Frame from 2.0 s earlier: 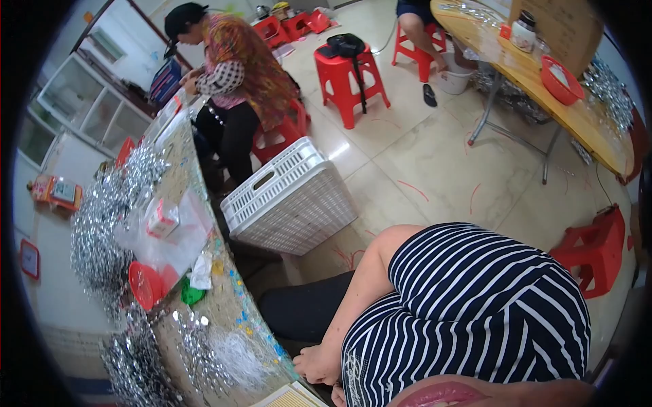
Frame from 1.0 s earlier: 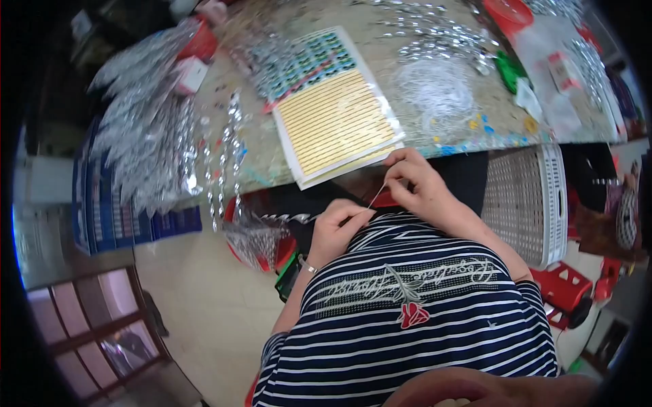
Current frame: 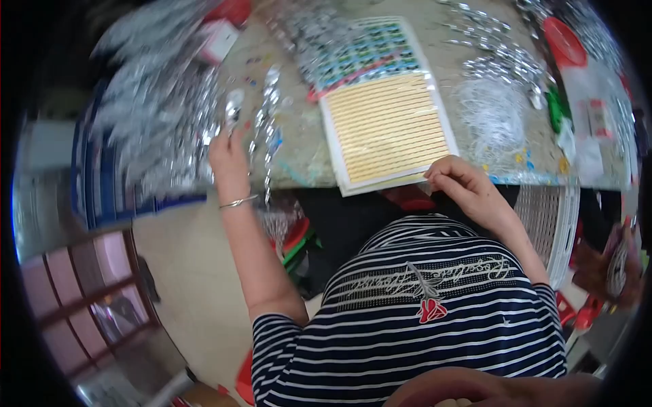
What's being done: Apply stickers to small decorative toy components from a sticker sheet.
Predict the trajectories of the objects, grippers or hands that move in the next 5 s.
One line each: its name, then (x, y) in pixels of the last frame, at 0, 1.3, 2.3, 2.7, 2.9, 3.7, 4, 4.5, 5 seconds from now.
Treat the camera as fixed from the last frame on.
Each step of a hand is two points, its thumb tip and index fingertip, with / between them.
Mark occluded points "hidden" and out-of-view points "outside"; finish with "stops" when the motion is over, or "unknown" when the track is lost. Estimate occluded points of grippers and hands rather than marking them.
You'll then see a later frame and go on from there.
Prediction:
twisted silver strip: (228, 132) (253, 130) stops
twisted silver strip: hidden (502, 63) (567, 82) (504, 103) (453, 189) (423, 195) (413, 185) (414, 177) (388, 159)
short white string: hidden hidden hidden hidden hidden (531, 135) (537, 139) (443, 180) (483, 155)
left hand: (241, 132)/(239, 134) (367, 187)/(367, 178) (386, 201)/(391, 193) (388, 189)/(387, 174) (453, 196)/(457, 164) (417, 202)/(421, 195) (411, 195)/(415, 190) (428, 191)/(432, 182) (411, 166)/(414, 167)
right hand: (439, 180)/(433, 181) (524, 102)/(529, 96) (591, 89)/(590, 89) (554, 128)/(547, 120) (472, 193)/(466, 184) (538, 128)/(540, 130) (548, 129)/(546, 132) (453, 189)/(453, 190) (490, 153)/(487, 148)

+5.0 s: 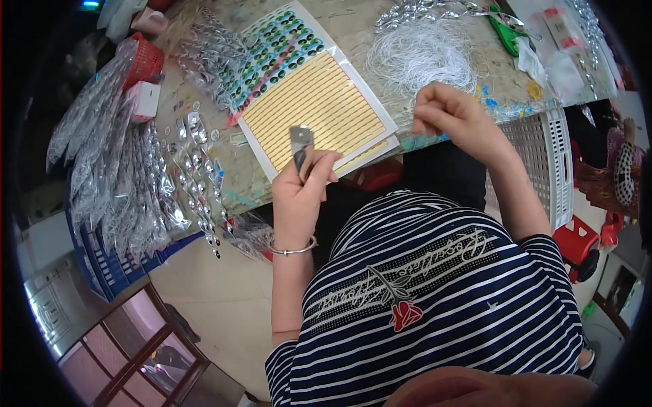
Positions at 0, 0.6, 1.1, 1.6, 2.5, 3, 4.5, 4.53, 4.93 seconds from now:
twisted silver strip: (303, 161) (316, 145) (330, 143) (341, 148) (335, 148) (326, 154) stops
short white string: (414, 114) (365, 140) (354, 124) (354, 127) (350, 149) (352, 151) (348, 140) stops
left hand: (329, 159)/(336, 157) (331, 148)/(336, 141) (338, 152)/(335, 130) (349, 156)/(346, 136) (339, 154)/(343, 137) (329, 161)/(332, 143) (329, 165)/(327, 144) stops
right hand: (421, 109)/(417, 104) (377, 142)/(370, 140) (368, 121)/(359, 121) (369, 120)/(359, 122) (365, 149)/(363, 144) (363, 147)/(361, 151) (358, 140)/(359, 138) (358, 141)/(359, 139) (360, 145)/(363, 143)

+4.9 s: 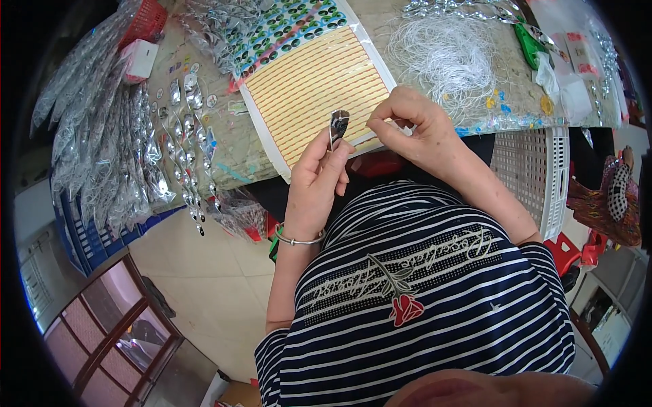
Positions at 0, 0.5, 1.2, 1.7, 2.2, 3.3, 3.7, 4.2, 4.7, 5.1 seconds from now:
twisted silver strip: (336, 137) (341, 142) (348, 158) (346, 177) (338, 185) (287, 229) (329, 190) (290, 226) stops
short white string: (367, 125) (354, 128) (353, 142) (362, 151) (360, 153) (363, 153) (353, 150) (364, 148) (369, 150) (372, 150)
left hand: (343, 148)/(342, 126) (349, 153)/(344, 125) (359, 167)/(353, 133) (359, 180)/(360, 147) (348, 158)/(353, 154) (351, 161)/(360, 156) (338, 159)/(345, 154) (358, 165)/(364, 161) (363, 171)/(369, 167) (364, 171)/(371, 170)
right hand: (378, 128)/(380, 127) (365, 135)/(368, 132) (359, 134)/(357, 127) (360, 123)/(356, 125) (365, 147)/(364, 141) (371, 140)/(371, 137) (377, 139)/(377, 136) (377, 136)/(374, 132) (382, 119)/(375, 123) (381, 112)/(370, 121)

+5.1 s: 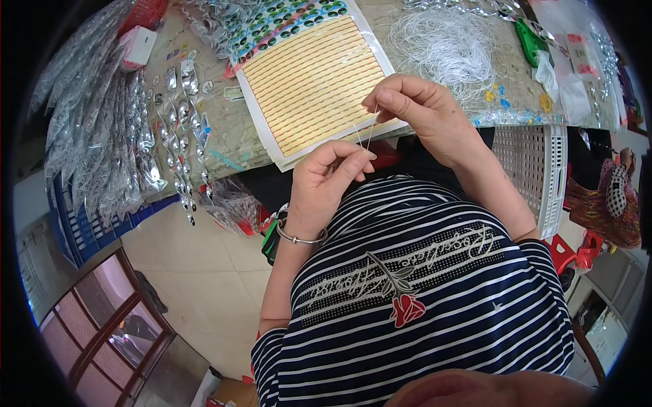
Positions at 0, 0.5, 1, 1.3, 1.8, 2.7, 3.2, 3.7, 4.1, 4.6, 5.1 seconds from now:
short white string: (370, 135) (370, 141) (363, 147) (360, 133) (362, 129) (363, 137) (358, 131) (361, 133) (374, 133) (356, 137) (357, 138)
left hand: (361, 157)/(368, 157) (361, 157)/(368, 155) (364, 162)/(370, 160) (350, 146)/(365, 141) (354, 139)/(359, 137) (355, 144)/(359, 141) (349, 142)/(354, 142) (353, 144)/(358, 143) (351, 148)/(351, 140) (349, 144)/(354, 139) (349, 142)/(353, 144)
right hand: (380, 95)/(369, 106) (368, 118)/(362, 123) (363, 132)/(359, 135) (367, 121)/(363, 124) (372, 117)/(362, 120) (370, 126)/(361, 129) (373, 118)/(360, 122) (372, 130)/(371, 125) (399, 110)/(396, 123) (370, 151)/(366, 142) (371, 144)/(370, 137)

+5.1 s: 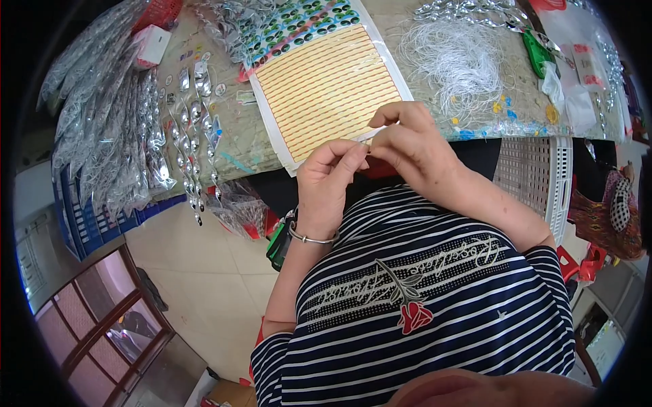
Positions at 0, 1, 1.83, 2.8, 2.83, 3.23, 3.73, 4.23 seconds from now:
short white string: (368, 146) (361, 148) (364, 151) (369, 150) (369, 149) (349, 150) (342, 171) (335, 174)
right hand: (380, 152)/(380, 145) (376, 147)/(374, 144) (374, 152)/(374, 147) (375, 144)/(366, 144) (374, 145)/(365, 144) (376, 144)/(373, 147) (380, 152)/(371, 140) (382, 154)/(379, 153)

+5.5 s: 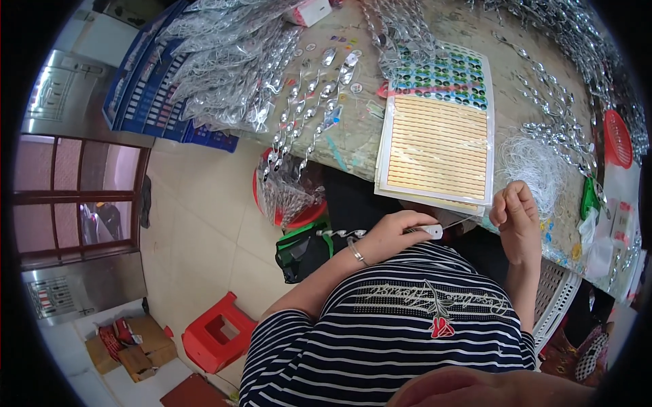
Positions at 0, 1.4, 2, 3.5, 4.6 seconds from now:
twisted silver strip: (288, 104) (288, 104) (293, 101) (369, 80) (369, 80)
twisted silver strip: (363, 233) (333, 119) (332, 96) (367, 119) (367, 119)
short white string: (461, 221) (348, 79) (348, 79) hidden hidden
left hand: (430, 237)/(436, 224) (342, 133)/(336, 120) (334, 111)/(329, 95) (417, 210)/(425, 207) (461, 215)/(470, 195)
right hand: (511, 189)/(508, 195) (474, 197)/(471, 201) (471, 201)/(466, 208) (583, 162)/(596, 151) (504, 209)/(517, 196)

